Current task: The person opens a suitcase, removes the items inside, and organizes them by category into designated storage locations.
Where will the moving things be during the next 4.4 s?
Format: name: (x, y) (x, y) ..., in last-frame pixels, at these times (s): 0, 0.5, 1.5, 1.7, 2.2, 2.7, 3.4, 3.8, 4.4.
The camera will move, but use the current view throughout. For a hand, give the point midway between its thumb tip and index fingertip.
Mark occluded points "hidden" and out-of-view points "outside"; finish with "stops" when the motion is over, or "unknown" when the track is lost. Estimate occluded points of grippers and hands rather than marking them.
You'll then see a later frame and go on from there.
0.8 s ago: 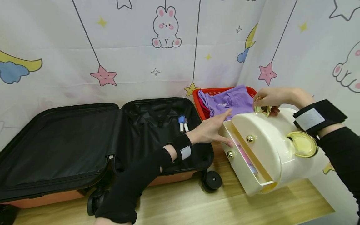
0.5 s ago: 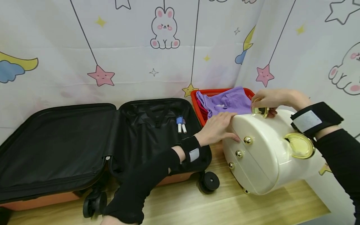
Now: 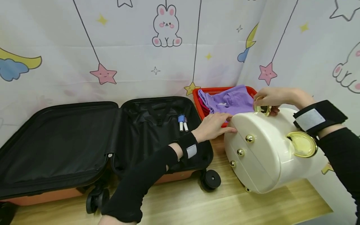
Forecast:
cream lower drawer with gold knob: (237, 169) (237, 169) (242, 175) (242, 176) (240, 173) (239, 170) (236, 172) stops
left hand: (230, 125) (229, 126) (228, 173) (228, 173) (227, 168) (225, 168) (221, 177) (201, 125) (181, 122)

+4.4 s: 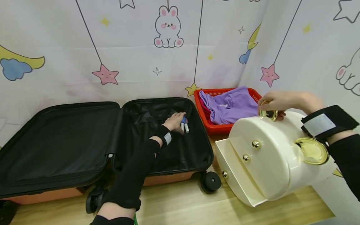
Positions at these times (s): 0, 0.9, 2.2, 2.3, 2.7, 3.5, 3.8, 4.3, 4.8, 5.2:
blue nail polish bottle with white cap: (183, 123) (188, 114) (233, 164) (233, 164) (233, 166) (232, 170) stops
mauve nail polish bottle with white cap: (186, 126) (186, 126) (186, 126) (186, 126) (186, 126) (186, 128) (188, 131) (194, 124) (216, 130) (224, 152)
left hand: (182, 123) (188, 118) (232, 164) (230, 165) (221, 145) (185, 129) (187, 132) (195, 126) (216, 134) (225, 158)

